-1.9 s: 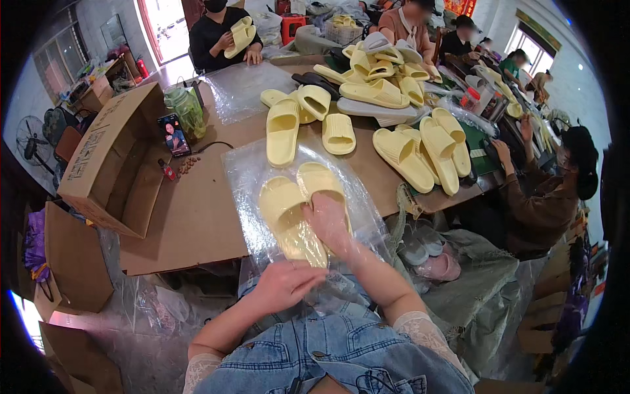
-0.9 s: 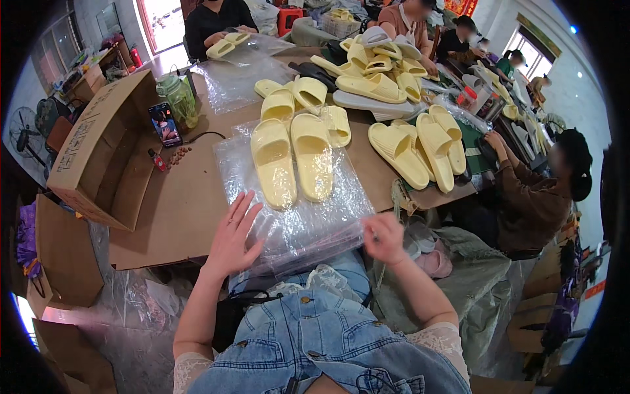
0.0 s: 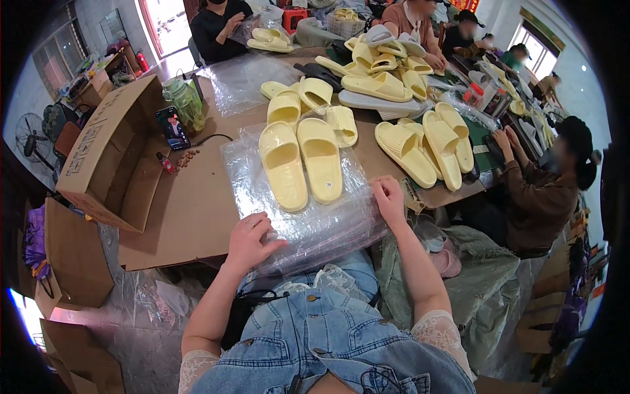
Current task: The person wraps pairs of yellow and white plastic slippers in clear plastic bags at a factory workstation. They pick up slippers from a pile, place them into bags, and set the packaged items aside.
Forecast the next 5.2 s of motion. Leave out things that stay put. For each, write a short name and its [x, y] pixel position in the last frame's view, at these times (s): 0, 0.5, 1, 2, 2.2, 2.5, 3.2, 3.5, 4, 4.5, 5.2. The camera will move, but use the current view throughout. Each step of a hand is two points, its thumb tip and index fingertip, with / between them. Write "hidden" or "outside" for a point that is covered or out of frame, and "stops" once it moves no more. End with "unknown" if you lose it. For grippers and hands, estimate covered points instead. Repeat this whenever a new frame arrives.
left hand: [281, 241]/[268, 230] [269, 210]/[262, 222] [269, 211]/[261, 223] [271, 212]/[266, 221] [271, 213]/[266, 221] [271, 213]/[266, 221] [219, 192]/[212, 183] [190, 178]/[183, 168] [183, 176]/[182, 175] [256, 219]/[255, 213] outside
right hand: [375, 186]/[374, 189] [365, 180]/[372, 175] [296, 219]/[304, 189] [313, 213]/[320, 187] [324, 202]/[333, 181] [281, 226]/[279, 199] [282, 224]/[282, 198] unknown

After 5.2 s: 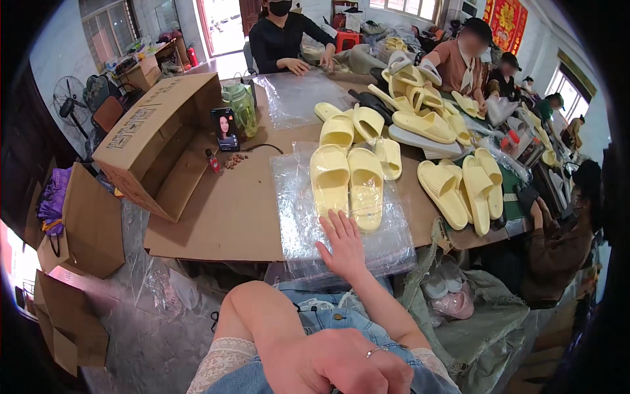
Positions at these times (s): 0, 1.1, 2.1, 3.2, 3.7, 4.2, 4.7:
left hand: outside [322, 212]/[323, 204] unknown

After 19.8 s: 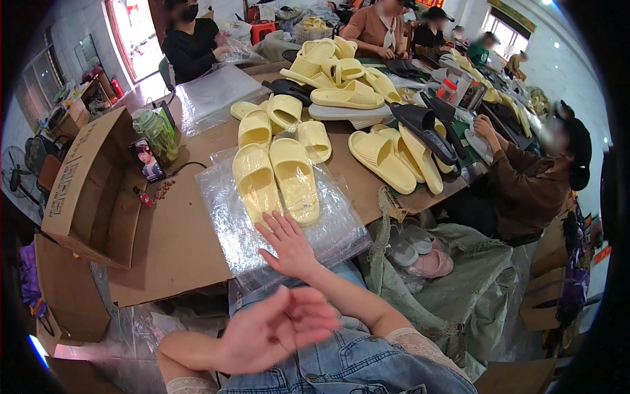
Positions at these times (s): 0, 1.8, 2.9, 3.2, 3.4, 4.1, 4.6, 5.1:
left hand: [278, 286]/[317, 297] [210, 325]/[218, 325] [253, 217]/[250, 221] stops

